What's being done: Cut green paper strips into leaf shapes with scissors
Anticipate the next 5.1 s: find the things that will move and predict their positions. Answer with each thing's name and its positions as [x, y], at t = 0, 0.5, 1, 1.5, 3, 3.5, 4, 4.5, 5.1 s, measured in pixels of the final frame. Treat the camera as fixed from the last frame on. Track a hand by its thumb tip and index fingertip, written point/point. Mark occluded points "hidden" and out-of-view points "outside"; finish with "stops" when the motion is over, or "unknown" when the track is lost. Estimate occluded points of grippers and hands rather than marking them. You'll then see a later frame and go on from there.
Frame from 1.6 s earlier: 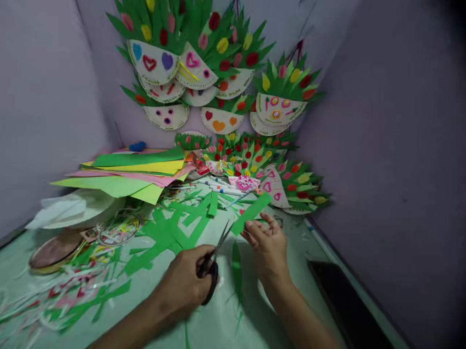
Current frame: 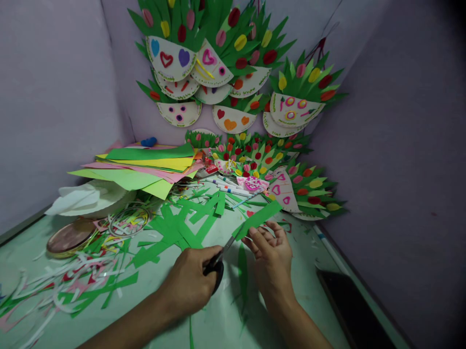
green paper strip: [257, 219] [253, 221] [250, 222] [247, 221] [245, 233] [241, 235] [240, 235] [240, 235] [238, 239]
left hand: [221, 269]/[225, 277] [220, 269]/[224, 274] [219, 269]/[223, 273] [218, 270]/[221, 273] [214, 269]/[221, 271] [213, 266]/[218, 268] [213, 267]/[220, 271] stops
right hand: [254, 226]/[269, 223] [249, 228]/[263, 225] [245, 230]/[260, 225] [245, 230]/[259, 222] [245, 230]/[258, 225] stops

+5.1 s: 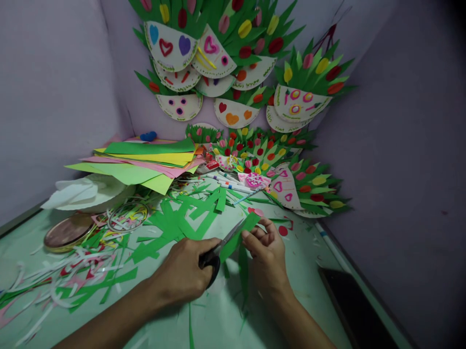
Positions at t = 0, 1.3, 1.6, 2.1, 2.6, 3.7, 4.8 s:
black-handled scissors: [216, 251] [216, 249] [217, 248] [215, 246] [215, 246] [204, 228] [219, 253]
green paper strip: [239, 236] [234, 241] [233, 242] [232, 247] [232, 250] [211, 264] [265, 217]
left hand: [215, 264]/[222, 267] [209, 266]/[224, 264] [213, 264]/[227, 266] [209, 263]/[230, 253] [218, 263]/[234, 253] [214, 245]/[209, 223] [215, 266]/[223, 257]
right hand: [244, 230]/[256, 220] [243, 228]/[258, 220] [243, 228]/[258, 220] [241, 229]/[254, 219] [241, 231]/[253, 220] [220, 273]/[216, 242] [246, 226]/[258, 216]

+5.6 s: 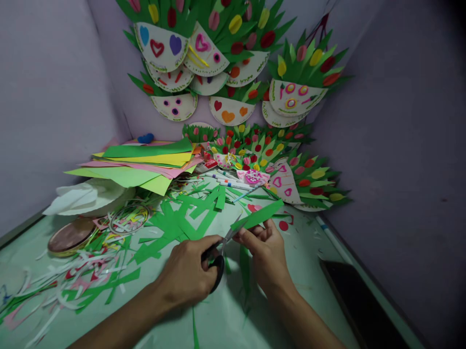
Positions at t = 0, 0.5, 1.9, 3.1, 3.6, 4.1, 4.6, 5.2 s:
green paper strip: [257, 215] [257, 216] [255, 215] [248, 221] [244, 223] [244, 226] [242, 228] [237, 231]
left hand: [214, 262]/[225, 255] [213, 263]/[223, 255] [214, 260]/[224, 260] [211, 261]/[221, 262] [212, 261]/[224, 262] [212, 265]/[224, 266] [213, 265]/[226, 266] [214, 262]/[230, 257]
right hand: [239, 228]/[251, 208] [239, 228]/[251, 209] [244, 224]/[256, 212] [245, 224]/[258, 212] [242, 226]/[255, 212] [248, 222]/[263, 211] [245, 224]/[260, 212] [242, 227]/[255, 213]

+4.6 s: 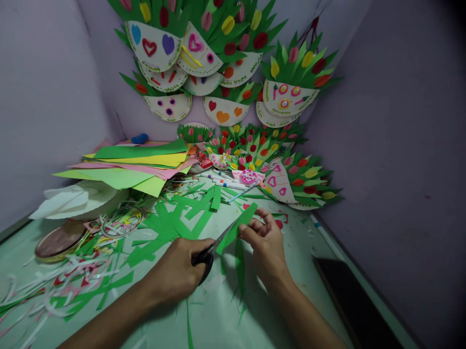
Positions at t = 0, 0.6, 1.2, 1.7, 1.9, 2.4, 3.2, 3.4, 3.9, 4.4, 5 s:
black-handled scissors: [210, 251] [209, 249] [209, 249] [209, 248] [209, 249] [207, 249] [207, 251] [208, 251] [210, 257] [194, 232] [207, 241]
green paper strip: [237, 228] [232, 231] [230, 236] [228, 238] [227, 238] [226, 241] [225, 246] [225, 248] [225, 251] [230, 245] [237, 232]
left hand: [207, 266]/[221, 266] [208, 263]/[224, 257] [202, 268]/[220, 265] [198, 266]/[215, 265] [201, 265]/[216, 265] [204, 263]/[217, 266] [203, 266]/[221, 264] [202, 267]/[222, 265] [212, 276]/[223, 275] [207, 236]/[203, 226] [223, 254]/[215, 240]
right hand: [239, 224]/[254, 211] [236, 227]/[249, 213] [238, 226]/[252, 212] [238, 226]/[251, 212] [235, 228]/[248, 212] [234, 228]/[247, 214] [236, 227]/[250, 213] [235, 227]/[249, 213] [234, 229]/[247, 215] [242, 223]/[255, 214] [253, 215]/[267, 210]

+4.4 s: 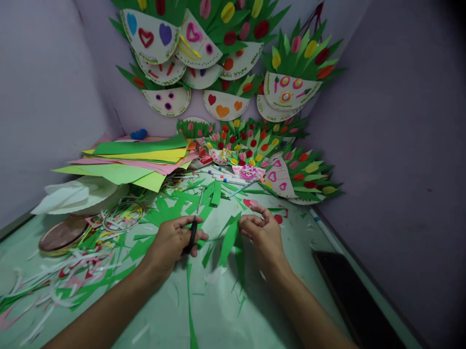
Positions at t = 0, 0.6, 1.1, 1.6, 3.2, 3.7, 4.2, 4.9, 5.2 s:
black-handled scissors: [194, 226] [207, 235] [190, 219] [163, 199] [194, 226] [196, 227] [199, 228] [215, 246] [214, 246]
green paper strip: [230, 238] [237, 226] [251, 239] [248, 245] [248, 245] hidden hidden hidden hidden
green paper strip: hidden hidden hidden [192, 235] [220, 224] [220, 225] [220, 226] [252, 207] [252, 207]
left hand: [207, 230]/[203, 221] [223, 247]/[215, 234] [208, 228]/[197, 215] [180, 206]/[173, 193] [212, 237]/[198, 219] unknown
right hand: [242, 217]/[255, 208] [253, 209]/[267, 204] [255, 216]/[263, 205] [198, 239]/[201, 226] [205, 245]/[208, 219] [219, 230]/[230, 221] [213, 238]/[228, 223] [237, 219]/[250, 210] [236, 220]/[249, 209]

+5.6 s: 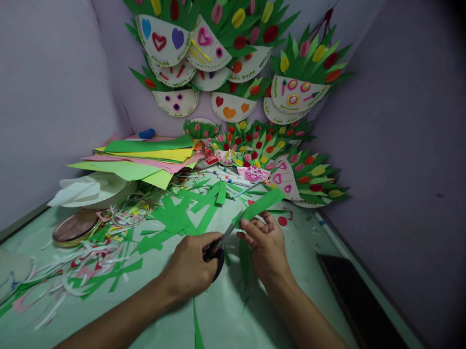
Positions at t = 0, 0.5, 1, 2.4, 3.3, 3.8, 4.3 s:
green paper strip: [258, 207] [259, 206] [256, 208] [249, 214] [247, 215] [247, 216] [243, 221]

